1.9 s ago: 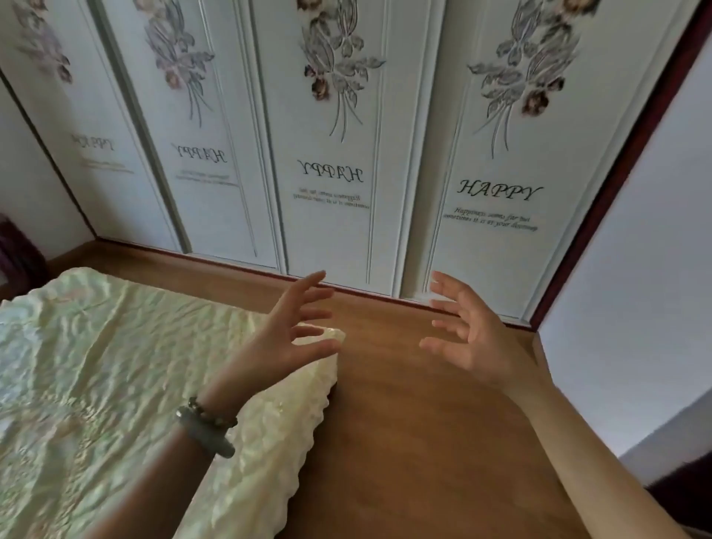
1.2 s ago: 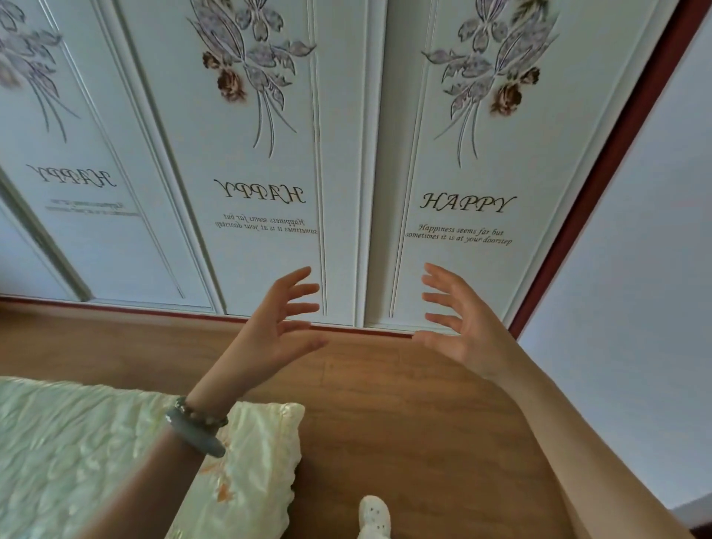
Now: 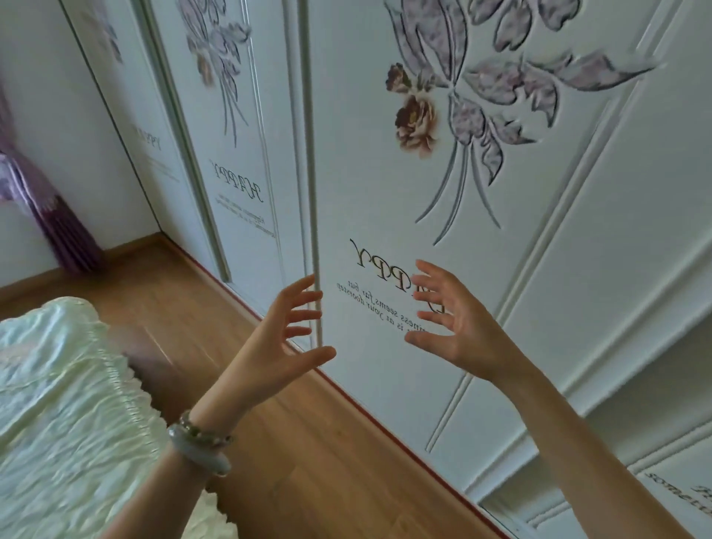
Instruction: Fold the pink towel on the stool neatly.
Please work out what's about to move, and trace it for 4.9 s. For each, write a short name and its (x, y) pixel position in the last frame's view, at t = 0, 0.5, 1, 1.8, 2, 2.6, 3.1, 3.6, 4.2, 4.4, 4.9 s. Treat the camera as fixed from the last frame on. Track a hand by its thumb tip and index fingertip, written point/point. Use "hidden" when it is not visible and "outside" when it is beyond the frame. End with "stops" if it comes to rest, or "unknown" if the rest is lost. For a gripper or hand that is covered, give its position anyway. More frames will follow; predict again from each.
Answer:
left hand: (337, 350)/(314, 274) (244, 253)/(212, 211) (187, 191)/(154, 158) (80, 140)/(47, 117) (60, 136)/(27, 115) outside outside outside outside outside outside
right hand: (402, 338)/(412, 264) (282, 241)/(275, 190) (210, 177)/(195, 138) (105, 134)/(88, 105) (85, 131)/(69, 105) (16, 110)/outside outside outside outside outside outside

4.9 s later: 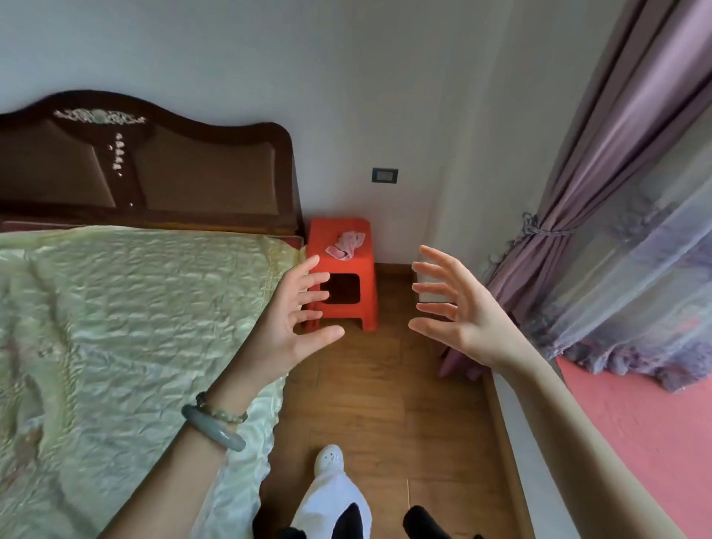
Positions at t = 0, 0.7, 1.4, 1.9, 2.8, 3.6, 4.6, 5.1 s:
pink patterned towel: (346, 244) (346, 244) (346, 244) (346, 244) (348, 244) (336, 181) (339, 228) (337, 233)
left hand: (344, 330)/(321, 258) (336, 167)/(327, 135) (337, 150)/(329, 132) (338, 203)/(335, 197) (342, 239)/(337, 238) (303, 180)/(308, 176) (312, 241)/(315, 237) (309, 239)/(311, 237)
right hand: (409, 326)/(418, 249) (368, 168)/(376, 131) (367, 145)/(367, 121) (361, 191)/(358, 182) (364, 235)/(362, 237) (363, 170)/(359, 167) (371, 238)/(369, 238) (363, 231)/(363, 232)

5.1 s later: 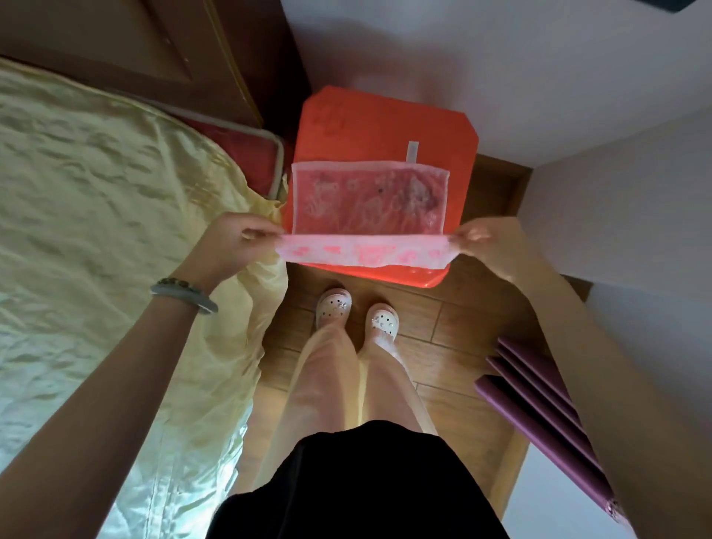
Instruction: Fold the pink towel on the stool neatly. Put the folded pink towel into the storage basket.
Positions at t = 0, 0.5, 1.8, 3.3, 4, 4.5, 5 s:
pink patterned towel: (369, 216) (368, 205) (343, 198) (335, 204) (357, 195) outside hidden
left hand: (278, 241)/(286, 230) (293, 164)/(297, 157) (382, 227)/(380, 225) (307, 198)/(294, 201) (308, 190)/(315, 171) unknown
right hand: (449, 241)/(448, 238) (443, 169)/(443, 169) (406, 158)/(403, 151) (358, 198)/(363, 196) (408, 191)/(406, 173) unknown

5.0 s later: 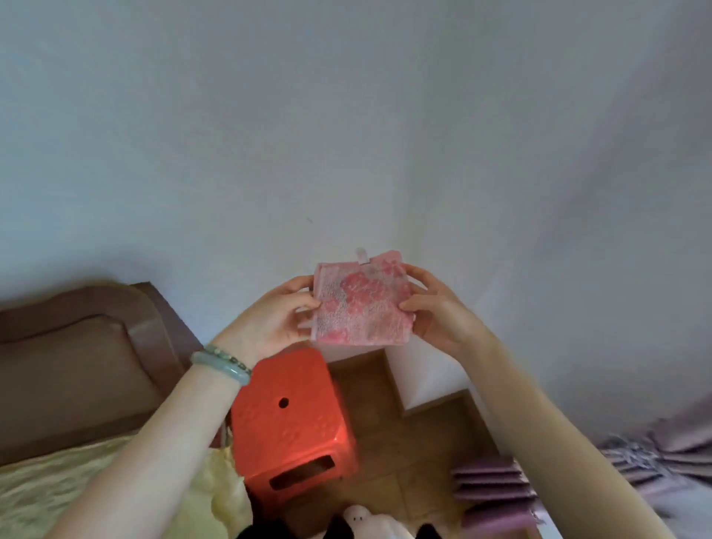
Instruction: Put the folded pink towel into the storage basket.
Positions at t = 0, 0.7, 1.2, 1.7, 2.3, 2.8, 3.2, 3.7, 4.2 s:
pink patterned towel: (362, 301) outside hidden hidden hidden hidden hidden hidden hidden
left hand: (319, 310)/(338, 286) (582, 471)/(634, 461) unknown
right hand: (402, 310)/(391, 272) outside unknown

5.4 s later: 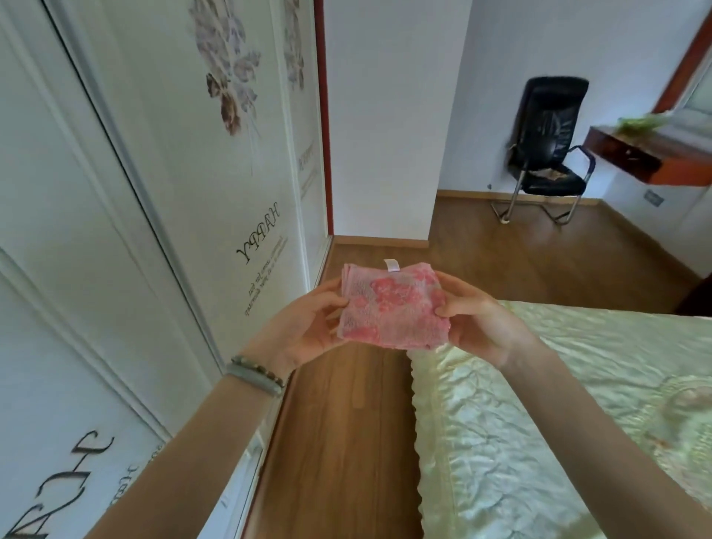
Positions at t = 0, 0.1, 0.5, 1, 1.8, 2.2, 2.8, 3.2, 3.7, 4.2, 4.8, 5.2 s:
pink patterned towel: (393, 306) (394, 286) (389, 207) (396, 171) (433, 139) (453, 125) (497, 123) (551, 118) (608, 121) (671, 118) outside outside
left hand: (355, 305)/(365, 284) (359, 283)/(368, 265) (363, 202)/(373, 192) (376, 165)/(384, 162) (422, 136)/(427, 130) (444, 123)/(450, 117) (491, 122)/(500, 121) (546, 120)/(555, 118) (602, 123)/(612, 120) (667, 121)/(678, 120) outside outside
right hand: (430, 314)/(403, 284) (426, 290)/(402, 267) (410, 206)/(395, 192) (411, 169)/(402, 159) (444, 138)/(443, 134) (462, 128)/(467, 124) (503, 127)/(514, 126) (557, 125)/(569, 123) (615, 128)/(629, 126) (677, 126)/(690, 122) outside outside

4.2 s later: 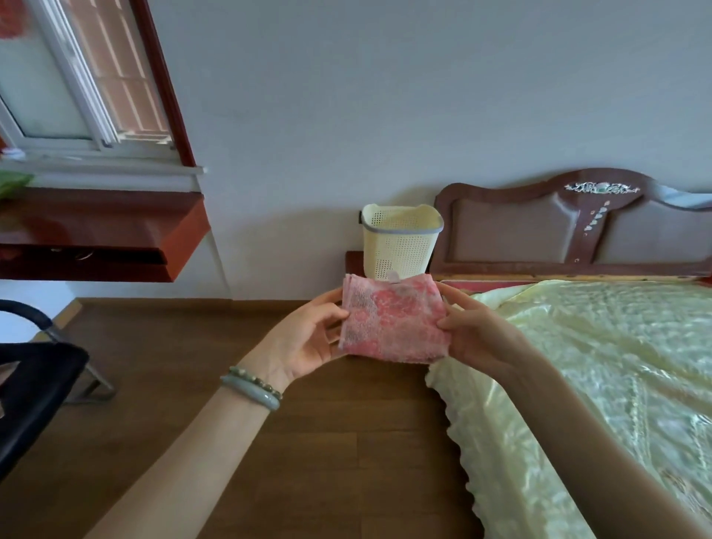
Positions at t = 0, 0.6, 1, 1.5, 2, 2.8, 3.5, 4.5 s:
pink patterned towel: (394, 318) (386, 220) (396, 186) (405, 169) (407, 163) (406, 234) (405, 266) (412, 196)
left hand: (353, 312)/(365, 290) (362, 221)/(371, 209) (377, 188)/(383, 180) (389, 172)/(394, 163) (395, 159)/(395, 162) (395, 230)/(394, 225) (397, 265)/(394, 261) (407, 189)/(397, 182)
right hand: (437, 330)/(412, 288) (412, 229)/(401, 212) (417, 194)/(409, 184) (423, 175)/(414, 167) (422, 167)/(417, 158) (418, 231)/(412, 230) (412, 256)/(409, 252) (423, 191)/(421, 177)

